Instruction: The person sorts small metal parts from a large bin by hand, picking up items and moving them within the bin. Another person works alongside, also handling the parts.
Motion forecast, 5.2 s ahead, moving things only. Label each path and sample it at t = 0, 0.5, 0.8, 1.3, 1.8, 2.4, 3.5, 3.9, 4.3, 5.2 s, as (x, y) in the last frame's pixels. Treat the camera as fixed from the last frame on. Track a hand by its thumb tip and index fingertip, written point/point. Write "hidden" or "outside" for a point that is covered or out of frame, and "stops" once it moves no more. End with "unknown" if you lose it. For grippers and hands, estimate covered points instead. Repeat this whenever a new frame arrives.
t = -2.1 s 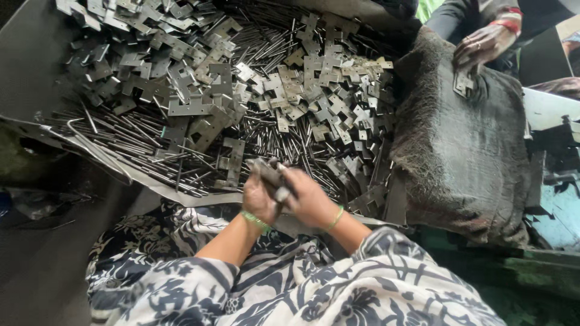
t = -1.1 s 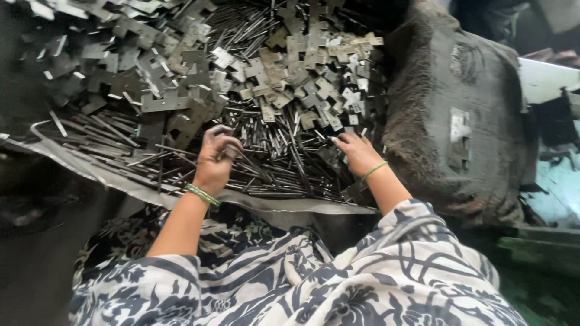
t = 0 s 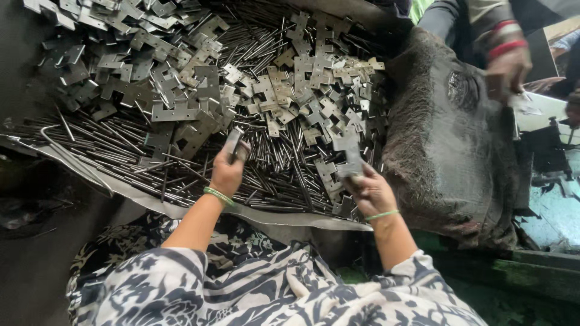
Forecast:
U-shaped metal wire hook: (72, 157) (72, 157) (72, 157) (72, 157) (72, 157) (72, 157) (72, 157) (72, 157) (57, 159) (187, 124)
pair of metal hinge plates: (349, 156) (306, 166) (471, 127) (472, 142) (472, 142) hidden hidden hidden hidden hidden
pair of metal hinge plates: hidden hidden hidden hidden hidden hidden (261, 183) (427, 142) (462, 163) (462, 163)
left hand: (245, 149)/(249, 145) (303, 172)/(291, 159) (220, 145)/(199, 121) (253, 158)/(249, 144) (216, 127)/(219, 115) (239, 137)/(241, 136) (263, 171)/(276, 165) (228, 170)/(201, 144) (88, 169)/(93, 170) (208, 190)/(202, 172)
right hand: (355, 178)/(354, 158) (327, 179)/(320, 160) (465, 144)/(482, 134) (360, 134)/(349, 120) (356, 150)/(347, 137) (333, 173)/(325, 147) (282, 198)/(275, 163) (413, 140)/(415, 129) (417, 148)/(424, 122) (200, 152)/(203, 118)

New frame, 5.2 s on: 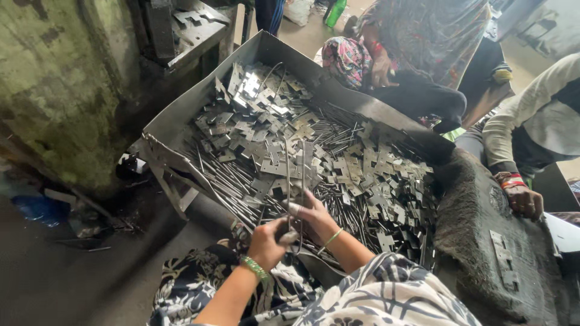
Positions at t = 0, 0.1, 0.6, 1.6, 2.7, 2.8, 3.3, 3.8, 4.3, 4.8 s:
U-shaped metal wire hook: (295, 186) (299, 177) (311, 130) (322, 237) (399, 226) (435, 196) (432, 202) (429, 225) (413, 273) (326, 226)
left hand: (294, 237)/(292, 222) (298, 231)/(295, 218) (284, 200)/(272, 176) (297, 236)/(293, 192) (293, 228)/(285, 188) (293, 228)/(285, 189) (296, 229)/(285, 192) (296, 220)/(284, 189) (288, 221)/(280, 193) (308, 244)/(303, 221)
right hand: (294, 208)/(296, 186) (293, 208)/(299, 184) (314, 144)/(316, 149) (349, 274)/(352, 238) (390, 229)/(403, 220) (418, 220)/(429, 224) (423, 220)/(430, 223) (438, 261)/(451, 241) outside/(443, 297) (351, 231)/(362, 209)

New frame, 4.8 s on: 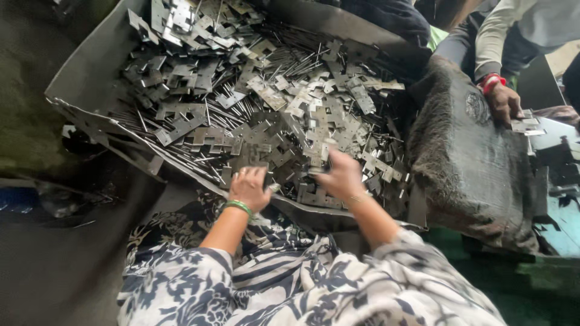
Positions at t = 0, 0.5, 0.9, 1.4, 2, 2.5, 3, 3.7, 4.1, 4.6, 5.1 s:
U-shaped metal wire hook: (286, 169) (192, 137) stops
pair of metal hinge plates: hidden hidden hidden hidden hidden (348, 169) (379, 170) (384, 160) (483, 146) (473, 153) (473, 153)
pair of metal hinge plates: hidden hidden hidden hidden hidden hidden hidden hidden hidden (310, 159) (274, 143)
left hand: (273, 188)/(264, 166) (262, 179)/(247, 167) (267, 162)/(263, 155) (238, 167)/(229, 152) (197, 175)/(201, 163) (301, 179)/(305, 170) (293, 165)/(300, 164) (344, 197)/(336, 171) (283, 169)/(280, 157) (293, 158)/(298, 162) (258, 170)/(263, 142)
right hand: (313, 171)/(323, 145) (312, 171)/(302, 141) (367, 140)/(365, 134) (315, 182)/(319, 156) (283, 191)/(280, 176) (347, 183)/(345, 172) (372, 186)/(370, 171) (383, 180)/(373, 165) (476, 162)/(484, 148) (369, 178)/(370, 161) (394, 141)/(402, 126)

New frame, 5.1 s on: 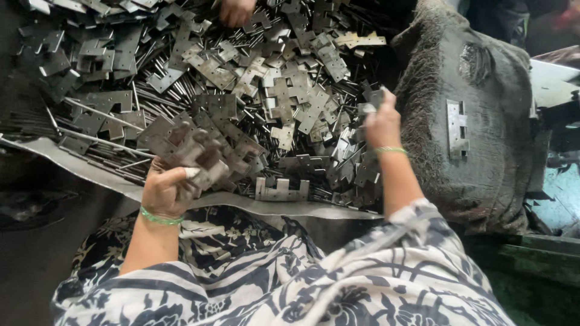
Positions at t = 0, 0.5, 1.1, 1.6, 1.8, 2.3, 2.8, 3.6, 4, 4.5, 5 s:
pair of metal hinge plates: (186, 152) (168, 165) (222, 178) (226, 201) (285, 182) (460, 135) (464, 147) hidden hidden hidden hidden
pair of metal hinge plates: hidden hidden hidden hidden hidden hidden (307, 169) (347, 166) (265, 194) (480, 127) (459, 156)
left hand: (192, 173)/(196, 136) (173, 153)/(185, 147) (243, 163)/(246, 159) (226, 178)/(248, 177) (299, 191)/(287, 160) (249, 161)/(247, 142) (206, 126)/(205, 132) (249, 133)/(248, 127) (264, 165)/(284, 169) (251, 162)/(265, 148) (238, 175)/(257, 151)
right hand: (373, 112)/(382, 92) (342, 123)/(349, 105) (299, 181)/(302, 140) (257, 218)/(239, 192) (308, 193)/(307, 162) (454, 150)/(462, 126) (318, 168)/(318, 158) (356, 178)/(353, 157) (295, 213)/(289, 184) (472, 145)/(487, 126) (327, 149)/(312, 136)

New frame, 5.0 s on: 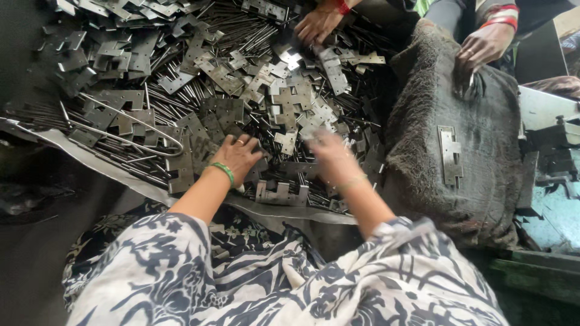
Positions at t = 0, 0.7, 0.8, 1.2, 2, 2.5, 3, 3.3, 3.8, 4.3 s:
pair of metal hinge plates: hidden hidden hidden hidden (350, 168) (309, 167) (286, 201) (316, 169) (460, 147) (463, 166)
left hand: (239, 176)/(258, 154) (255, 158)/(254, 146) (251, 138)/(243, 127) (193, 144)/(186, 120) (258, 151)/(256, 137) (249, 167)/(260, 162) (282, 180)/(299, 180) (309, 190)/(302, 164) (248, 176)/(267, 160) (218, 137)/(219, 126)
right hand: (326, 153)/(312, 141) (298, 163)/(279, 138) (299, 159)/(277, 138) (286, 152)/(269, 133) (351, 169)/(347, 161) (311, 179)/(317, 150) (310, 212)/(291, 197) (332, 186)/(328, 166) (445, 159)/(455, 137) (309, 184)/(307, 176)

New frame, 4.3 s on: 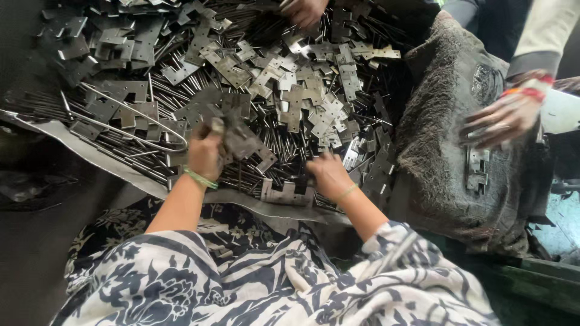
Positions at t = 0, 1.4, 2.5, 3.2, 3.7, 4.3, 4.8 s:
pair of metal hinge plates: (231, 134) (314, 180) (475, 154) stops
pair of metal hinge plates: hidden hidden (352, 168) (384, 162) (329, 174) (496, 165) (507, 178)
left hand: (225, 128)/(226, 117) (312, 155)/(324, 164) (276, 145)/(273, 134) (263, 142)/(269, 140) (322, 182)/(314, 164) (274, 149)/(277, 143) (261, 132)/(268, 124)
right hand: (315, 179)/(314, 171) (323, 195)/(320, 165) (351, 186)/(347, 165) (379, 174)/(381, 150) (342, 190)/(339, 166) (477, 168)/(486, 150) (346, 162)/(359, 156)

